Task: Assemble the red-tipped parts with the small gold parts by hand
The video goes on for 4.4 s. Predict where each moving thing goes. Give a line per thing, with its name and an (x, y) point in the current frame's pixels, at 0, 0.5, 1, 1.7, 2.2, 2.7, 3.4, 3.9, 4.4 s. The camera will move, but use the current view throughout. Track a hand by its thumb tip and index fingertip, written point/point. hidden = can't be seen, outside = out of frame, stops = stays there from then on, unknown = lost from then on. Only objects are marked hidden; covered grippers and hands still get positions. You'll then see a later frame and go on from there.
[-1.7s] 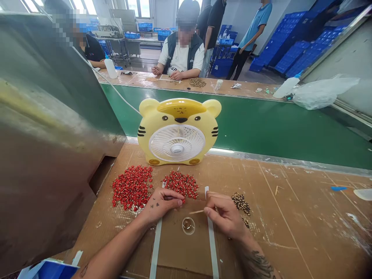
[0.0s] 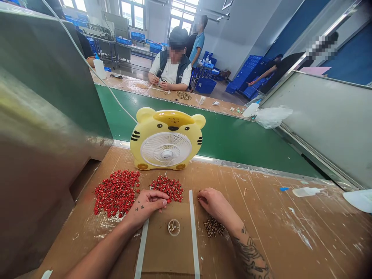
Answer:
small gold part: hidden hidden (192, 198) (176, 202) (175, 203) (173, 203) (173, 203) (171, 200) hidden
left hand: (169, 201)/(169, 199) (169, 201)/(169, 199) (169, 201)/(170, 199) (171, 204)/(172, 202) (172, 206)/(173, 204) (170, 205)/(174, 205) (168, 203)/(173, 205) (168, 199)/(173, 199) (161, 191)/(165, 190)
right hand: (202, 198)/(199, 202) (199, 200)/(195, 201) (193, 198)/(191, 198) (178, 203)/(177, 202) (175, 206)/(174, 199) (176, 205)/(172, 202) (175, 205)/(174, 200) (173, 201)/(172, 194) (203, 223)/(219, 201)

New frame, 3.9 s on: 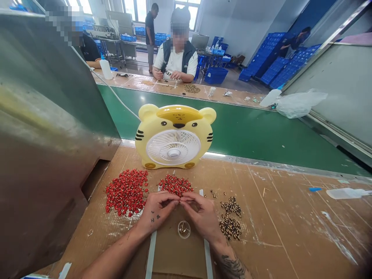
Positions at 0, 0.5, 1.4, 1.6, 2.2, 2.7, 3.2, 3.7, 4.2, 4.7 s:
thin wooden glue stick: (184, 229) (184, 229) (184, 229) (184, 229) (184, 229) (183, 227) (183, 229) (182, 230) (188, 225) (192, 208)
pile of small gold parts: (231, 219) (230, 221) (214, 201) (211, 197) (212, 191) stops
left hand: (177, 199)/(182, 200) (169, 191)/(174, 190) (160, 187)/(164, 186) (148, 189)/(152, 187) unknown
right hand: (182, 202)/(181, 194) (215, 225)/(234, 203) (207, 193)/(203, 185) (204, 203)/(205, 183) (197, 195)/(192, 188) (183, 224)/(182, 223) (186, 232)/(187, 235) (186, 226)/(187, 232) (194, 223)/(194, 228) (201, 208)/(198, 211)

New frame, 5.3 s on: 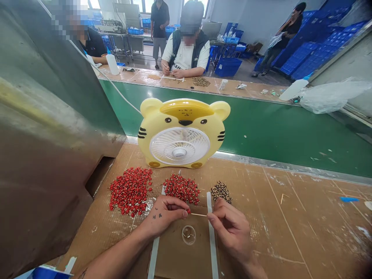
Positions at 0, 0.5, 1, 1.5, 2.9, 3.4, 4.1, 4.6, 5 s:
thin wooden glue stick: (199, 215) (189, 233) stops
red-tipped part: (189, 212) (186, 206) (185, 206) (186, 206) (185, 204) (187, 204) (189, 205) (188, 208) (187, 197)
small gold part: hidden hidden hidden (193, 207) (187, 205) (189, 205) (190, 205) (189, 209) (189, 198)
left hand: (190, 214)/(190, 210) (186, 207)/(185, 203) (185, 207)/(186, 203) (188, 209)/(188, 204) unknown
right hand: (211, 214)/(216, 226) (218, 194)/(213, 191) (214, 191)/(211, 194) (195, 209)/(194, 204) (187, 207)/(186, 205) (190, 207)/(188, 206) (193, 207)/(187, 206) (193, 210)/(189, 213) (193, 201)/(189, 196)

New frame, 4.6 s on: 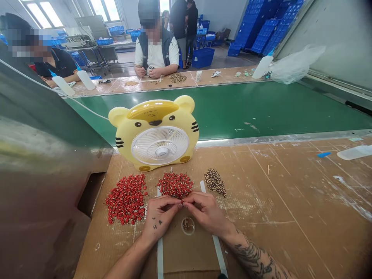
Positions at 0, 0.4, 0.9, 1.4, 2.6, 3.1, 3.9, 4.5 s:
thin wooden glue stick: (188, 225) (188, 225) (187, 225) (188, 227) (188, 226) (190, 230) (188, 206) (187, 226)
red-tipped part: (181, 202) (178, 192) hidden hidden hidden hidden hidden hidden
small gold part: (183, 202) (181, 192) hidden hidden hidden hidden hidden hidden
left hand: (179, 204)/(182, 203) (174, 192)/(179, 191) (144, 191)/(148, 189) (142, 195)/(144, 198) (178, 208)/(179, 199) (180, 211)/(181, 207) (182, 208)/(181, 204) (178, 205)/(178, 203)
right hand: (185, 203)/(183, 207) (185, 194)/(181, 191) (184, 223)/(186, 224) (189, 228)/(191, 231) (189, 225)/(195, 231) (193, 227)/(198, 233) (196, 203)/(203, 213) (208, 186)/(204, 186)

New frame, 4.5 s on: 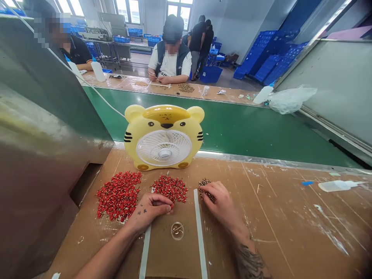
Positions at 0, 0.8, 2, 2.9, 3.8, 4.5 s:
red-tipped part: (172, 207) (172, 207) (177, 205) (174, 201) (173, 196) hidden
small gold part: hidden hidden (178, 206) (176, 202) (176, 197) hidden
left hand: (172, 208)/(172, 205) (172, 208)/(172, 205) (174, 209)/(181, 208) (172, 203)/(175, 202) (170, 196)/(174, 195) (141, 190)/(148, 191)
right hand: (203, 194)/(198, 193) (201, 196)/(197, 197) (180, 208)/(178, 208) (179, 206)/(176, 203) (181, 202)/(177, 200) (178, 229)/(180, 233)

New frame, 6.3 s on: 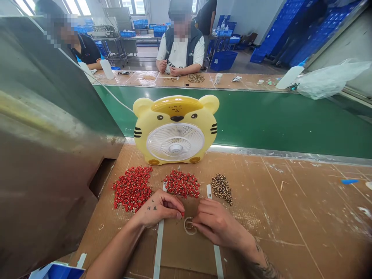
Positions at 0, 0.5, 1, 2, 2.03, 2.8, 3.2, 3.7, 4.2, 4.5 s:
thin wooden glue stick: (191, 223) (196, 210) (195, 209) (190, 224) stops
red-tipped part: (183, 215) (186, 207) (186, 206) (184, 203) (185, 203) (188, 205) (188, 205) (187, 205) hidden hidden
small gold part: hidden hidden hidden (209, 194) (209, 194) (191, 207) (190, 205) (188, 205) hidden hidden
left hand: (183, 217)/(185, 214) (186, 208)/(187, 205) (186, 209)/(187, 205) (184, 205)/(185, 203) (184, 205)/(185, 203) (189, 207)/(190, 205) (188, 206)/(192, 205) (186, 204)/(190, 205) (159, 180)/(163, 178) (151, 181)/(156, 184)
right hand: (194, 223)/(196, 228) (206, 211)/(205, 217) (203, 210)/(205, 218) (211, 195)/(208, 196) (211, 194)/(208, 197) (191, 207)/(192, 209) (191, 206)/(189, 208) (189, 205)/(188, 204) (194, 213)/(193, 210) (191, 223)/(192, 225)

